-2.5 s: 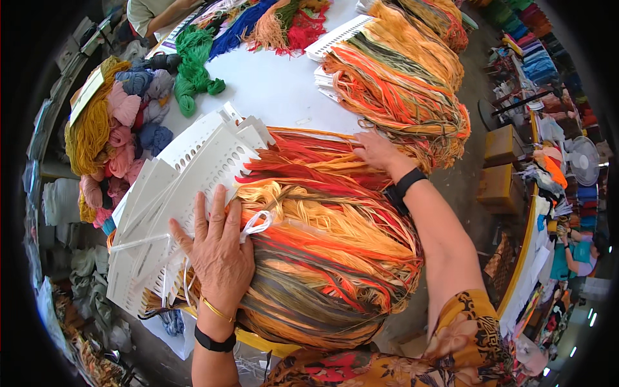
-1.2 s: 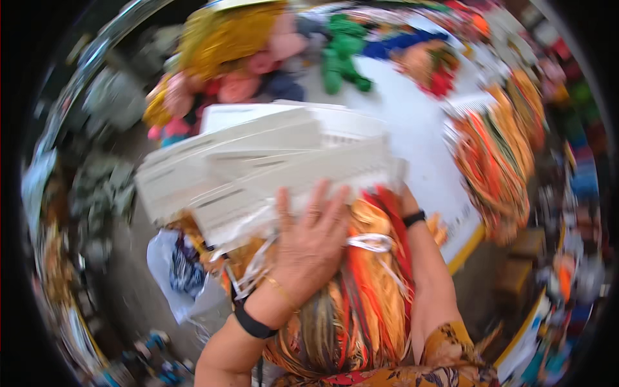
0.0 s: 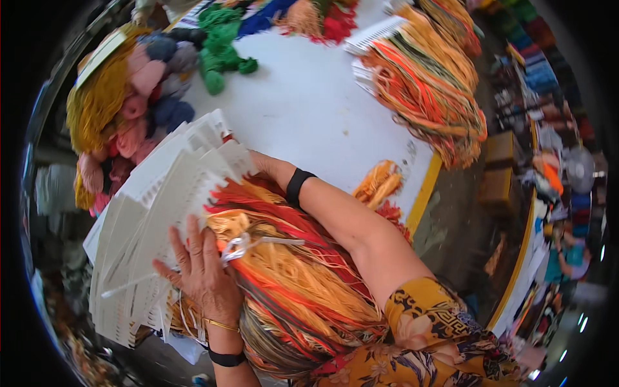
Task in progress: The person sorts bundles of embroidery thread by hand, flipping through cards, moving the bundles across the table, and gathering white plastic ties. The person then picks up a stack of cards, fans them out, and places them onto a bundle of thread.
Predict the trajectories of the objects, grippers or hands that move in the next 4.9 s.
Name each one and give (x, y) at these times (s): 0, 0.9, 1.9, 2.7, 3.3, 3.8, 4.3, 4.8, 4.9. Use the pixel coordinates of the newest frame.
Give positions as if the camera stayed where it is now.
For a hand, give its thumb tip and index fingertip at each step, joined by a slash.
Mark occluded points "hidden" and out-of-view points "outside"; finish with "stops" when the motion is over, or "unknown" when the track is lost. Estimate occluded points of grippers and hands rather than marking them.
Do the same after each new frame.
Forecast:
large red, orange and olive thread bundle on white cards: (256, 266) (277, 280) (265, 277) stops
bunch of white plastic ties: (233, 250) hidden (518, 286) (529, 223) (531, 177) (525, 132) (480, 58) (448, 15) (448, 15)
left hand: (213, 256)/(206, 231) (204, 230)/(197, 209) (533, 288)/(534, 286) (538, 225)/(537, 222) (539, 160)/(536, 153) (479, 105)/(475, 103) (478, 105)/(475, 104) (495, 114)/(492, 114) (496, 124)/(494, 125)
right hand: (230, 158)/(221, 153) (385, 277)/(387, 264) (504, 307)/(500, 301) (504, 282)/(499, 282) (540, 174)/(536, 173) (529, 126)/(527, 126) (479, 51)/(478, 52) (433, 14)/(429, 9) (436, 52)/(427, 41)

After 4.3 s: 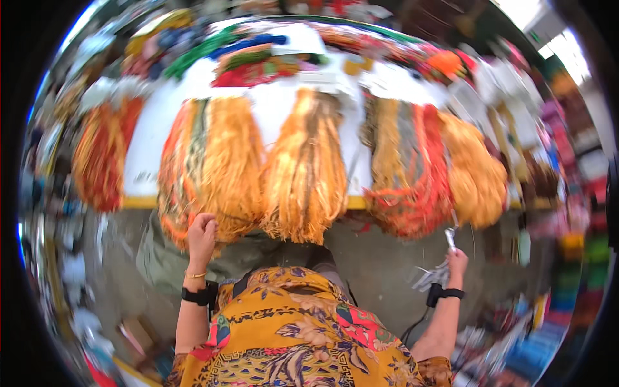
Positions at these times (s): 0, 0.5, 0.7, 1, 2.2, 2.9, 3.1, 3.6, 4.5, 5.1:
bunch of white plastic ties: (445, 259) (454, 171) stops
long white cards with red, grey and gold threads: (404, 150) (404, 150) (404, 150) (404, 150) (389, 127) (369, 142) (378, 139) (373, 141) (345, 139) (206, 349)
left hand: (210, 224)/(212, 221) (216, 256)/(217, 254) (204, 262)/(206, 261) (207, 248)/(210, 247) (345, 140)/(344, 142) (365, 102)/(378, 115) (377, 106)/(389, 123) (366, 103)/(379, 116) (349, 120)/(357, 123) (155, 365)/(154, 292)
right hand: (448, 248)/(446, 249) (382, 132)/(385, 123) (313, 170)/(319, 152) (342, 151)/(339, 148) (423, 107)/(428, 103) (395, 145)/(394, 125) (386, 144)/(388, 128) (408, 128)/(392, 127) (405, 161)/(412, 146) (394, 153)/(399, 140)

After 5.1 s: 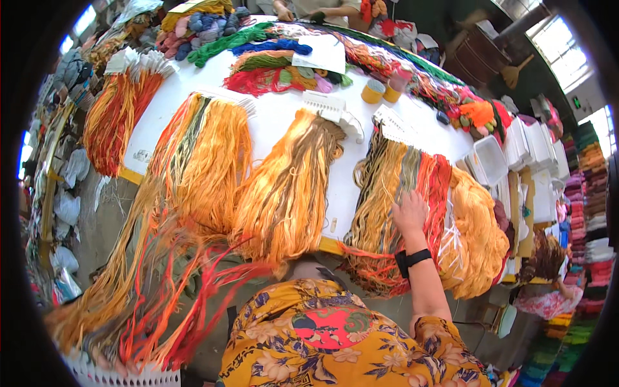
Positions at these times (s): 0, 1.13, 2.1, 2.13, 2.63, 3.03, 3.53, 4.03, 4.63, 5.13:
long white cards with red, grey and gold threads: (135, 334) (268, 161) (239, 182) (237, 184) (154, 280) (97, 347) (106, 162) (165, 156) (165, 157) (161, 169)
long white card with orange, green and gold threads: (208, 150) (208, 150) (208, 150) (208, 150) (208, 150) (208, 150) (208, 150) (211, 101) (182, 154) (180, 166)
long white card with orange, green and gold threads: hidden hidden hidden hidden hidden hidden hidden hidden (200, 107) (218, 109)
left hand: (87, 332)/(97, 284) (250, 150)/(271, 152) (244, 174)/(238, 165) (243, 175)/(234, 165) (129, 285)/(141, 267) unknown
right hand: (392, 207)/(403, 194) (296, 173)/(299, 170) (273, 218)/(267, 201) (271, 224)/(261, 201) (204, 291)/(180, 266) (266, 234)/(262, 217) (246, 103)/(259, 94) (238, 102)/(243, 96) (191, 175)/(190, 172) (231, 118)/(253, 109)

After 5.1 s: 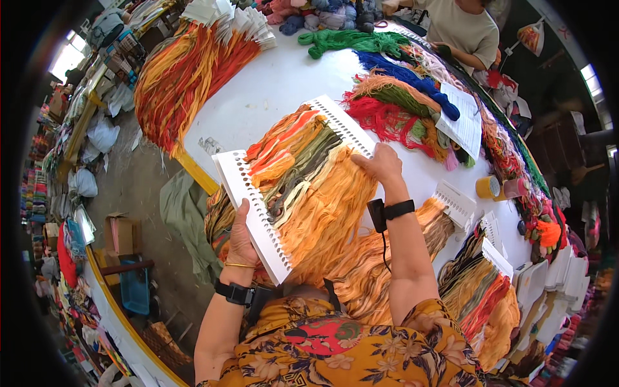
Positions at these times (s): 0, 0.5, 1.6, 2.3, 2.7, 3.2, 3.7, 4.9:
long white cards with red, grey and gold threads: (250, 218) (258, 215) (117, 283) (155, 114) (246, 115) (243, 114) (227, 117) (227, 117)
long white card with orange, green and gold threads: (271, 205) (267, 211) (137, 273) (158, 119) (246, 115) (242, 115) (227, 117) (227, 117)
long white card with orange, green and gold threads: (334, 140) (289, 177) (132, 277) (157, 113) (245, 112) (245, 112) hidden hidden
long white cards with red, grey and black threads: (484, 281) (484, 281) (484, 281) (484, 281) (484, 281) (484, 281) (484, 281) (498, 271)
left hand: (246, 199)/(262, 192) (248, 200)/(267, 196) (70, 288)/(82, 265) (149, 62)/(156, 74) (272, 77)/(253, 94) (248, 98)/(247, 86) (183, 211)/(181, 206) (206, 238)/(205, 235)
right hand: (351, 165)/(374, 158) (327, 204)/(328, 201) (310, 172)/(320, 153) (307, 177)/(315, 160) (309, 184)/(317, 168) (293, 179)/(302, 160) (453, 201)/(460, 187) (493, 264)/(492, 265)

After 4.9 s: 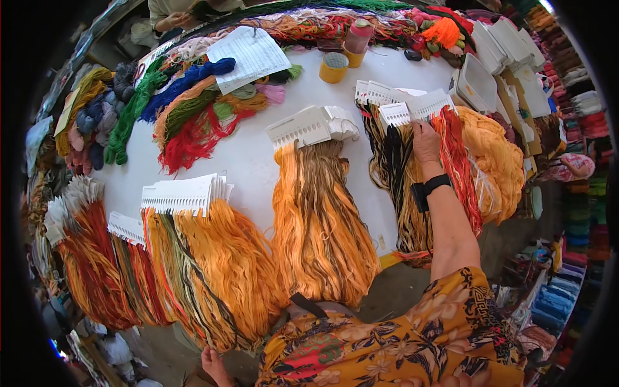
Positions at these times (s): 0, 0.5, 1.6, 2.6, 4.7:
long white cards with red, grey and black threads: (426, 121) (317, 268) (273, 323) (281, 259) (277, 276)
left hand: (209, 348)/(209, 346) (292, 310)/(291, 279) (221, 342)/(212, 340) (229, 303)/(245, 303) (244, 270)/(253, 264)
right hand: (412, 122)/(415, 122) (305, 311)/(300, 304) (347, 306)/(334, 301) (308, 259)/(301, 249) (310, 139)/(307, 136)

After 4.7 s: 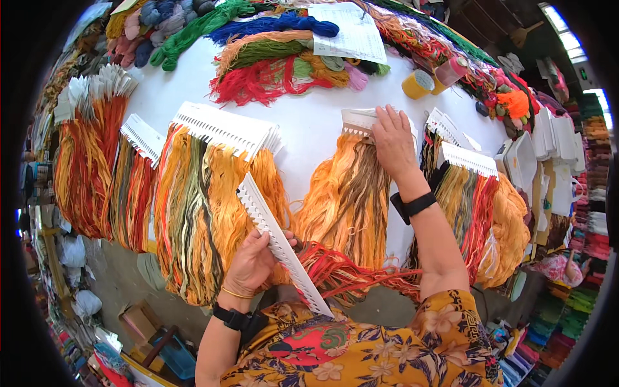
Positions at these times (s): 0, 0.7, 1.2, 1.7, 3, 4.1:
long white cards with red, grey and black threads: (290, 250) (289, 248) (302, 259) (292, 273) (284, 274) (287, 264)
short white cards with gold and brown threads: (363, 140) (366, 134) (329, 212) (301, 244) (286, 236) (313, 215)
left hand: (264, 232)/(276, 229) (263, 233)/(277, 227) (280, 238)/(297, 228) (268, 252)/(286, 242) (261, 252)/(282, 245) (262, 251)/(282, 233)
right hand: (380, 134)/(378, 130) (382, 145)/(379, 137) (350, 225)/(353, 223) (304, 286)/(302, 266) (297, 294)/(292, 263) (351, 262)/(337, 239)

